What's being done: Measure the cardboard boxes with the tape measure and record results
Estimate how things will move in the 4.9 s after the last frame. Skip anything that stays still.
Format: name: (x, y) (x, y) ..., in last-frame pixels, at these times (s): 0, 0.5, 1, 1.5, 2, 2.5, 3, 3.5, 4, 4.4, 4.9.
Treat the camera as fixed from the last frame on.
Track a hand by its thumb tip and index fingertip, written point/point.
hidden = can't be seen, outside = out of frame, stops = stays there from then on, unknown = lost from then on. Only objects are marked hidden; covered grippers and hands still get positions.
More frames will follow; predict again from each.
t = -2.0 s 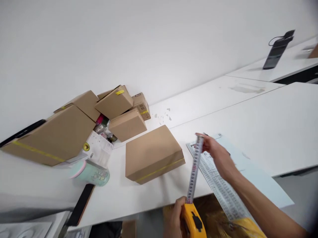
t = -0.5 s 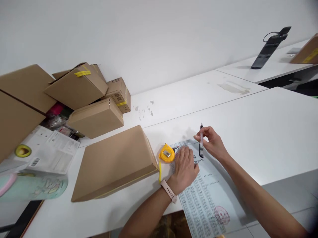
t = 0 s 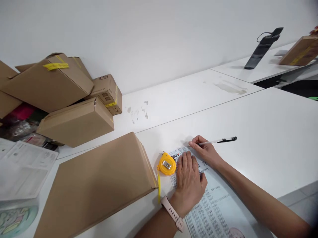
black and white pen: (217, 141) (213, 141) stops

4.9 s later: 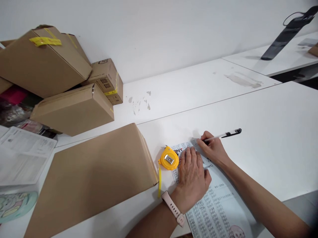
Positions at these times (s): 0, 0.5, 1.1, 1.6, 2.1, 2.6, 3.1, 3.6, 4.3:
yellow tape measure: (169, 159) (169, 159) (169, 159) (169, 159) (169, 159) (169, 159) (169, 159) (181, 163) outside
black and white pen: (221, 136) (221, 136) (221, 136) (222, 136) (221, 136) (221, 135) (214, 152) (195, 150) (195, 150)
left hand: (208, 168)/(198, 152) (208, 168)/(198, 152) (207, 168)/(198, 151) (207, 168)/(198, 152) (208, 168)/(198, 152) (208, 168)/(198, 152) (203, 167)/(201, 154) (188, 167)/(174, 150) unknown
right hand: (196, 140)/(203, 144) (197, 140)/(203, 144) (198, 141)/(204, 144) (197, 140)/(204, 144) (198, 141)/(204, 144) (198, 140)/(204, 144) (207, 137)/(200, 135) (212, 134)/(204, 132) (158, 189)/(173, 199)

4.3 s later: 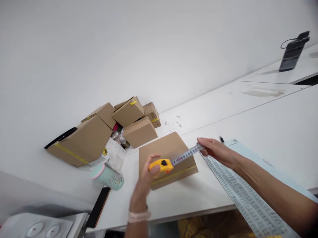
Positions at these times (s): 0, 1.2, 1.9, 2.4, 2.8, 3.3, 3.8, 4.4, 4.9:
yellow tape measure: (161, 166) (128, 168) (168, 221) (185, 194) (187, 196) (155, 213) (135, 195) (188, 215) (191, 218)
flat cardboard box with yellow tape: (167, 159) (167, 159) (167, 159) (167, 159) (167, 159) (167, 159) (172, 162) (171, 154) (172, 154)
right hand: (196, 138)/(205, 150) (175, 143)/(183, 149) (161, 129)/(171, 131) (157, 137)/(164, 140) (158, 138)/(164, 140) (179, 128)/(177, 133) (183, 144)/(182, 141) (177, 132)/(169, 130) (178, 134)/(166, 135)

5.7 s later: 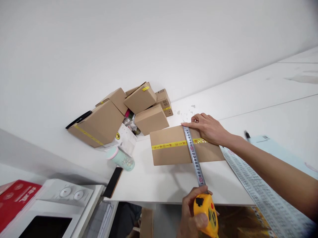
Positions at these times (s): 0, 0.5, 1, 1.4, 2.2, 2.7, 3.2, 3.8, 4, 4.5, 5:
yellow tape measure: (206, 214) (190, 220) (253, 236) (267, 224) (172, 146) stops
black and white pen: (247, 136) (247, 136) (247, 136) (247, 136) (268, 135) (281, 128) (282, 127) (280, 129) stops
flat cardboard box with yellow tape: (186, 145) (182, 156) (176, 155) stops
left hand: (203, 223)/(203, 191) (182, 206)/(192, 198) outside/(257, 233) outside/(228, 181) (239, 161)/(241, 148) (278, 165)/(259, 149) stops
right hand: (199, 125)/(182, 125) (205, 153)/(190, 147) outside/(285, 141) (285, 204)/(289, 214) (262, 134)/(261, 136) (251, 133)/(257, 137) (251, 135)/(261, 140) stops

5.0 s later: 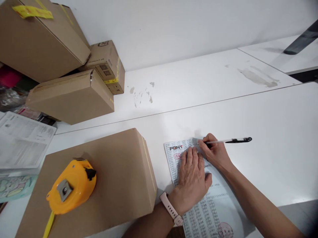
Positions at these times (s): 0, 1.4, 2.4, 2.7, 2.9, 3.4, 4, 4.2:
black and white pen: (227, 141) (227, 140) (229, 139) (228, 139) (229, 139) (229, 139) (218, 150) (202, 150)
right hand: (198, 140)/(204, 146) (199, 141)/(205, 146) (200, 140)/(206, 145) (200, 141)/(206, 146) (200, 140)/(206, 145) (200, 140)/(206, 145) (207, 138)/(201, 134) (210, 141)/(198, 133)

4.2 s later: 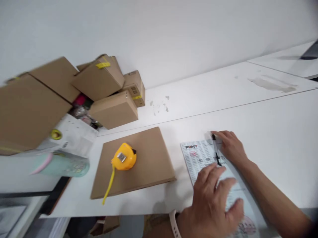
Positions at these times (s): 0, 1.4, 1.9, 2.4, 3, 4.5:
yellow tape measure: (124, 157) (78, 175) (86, 168) (89, 167) outside outside
black and white pen: (216, 149) (207, 187) stops
left hand: (238, 197)/(233, 178) (67, 170)/(82, 170) (84, 162)/(92, 157) (85, 163)/(94, 158) outside outside/(71, 226)
right hand: (223, 142)/(211, 135) (166, 139)/(175, 148) (157, 143)/(169, 152) (159, 144)/(166, 153) unknown

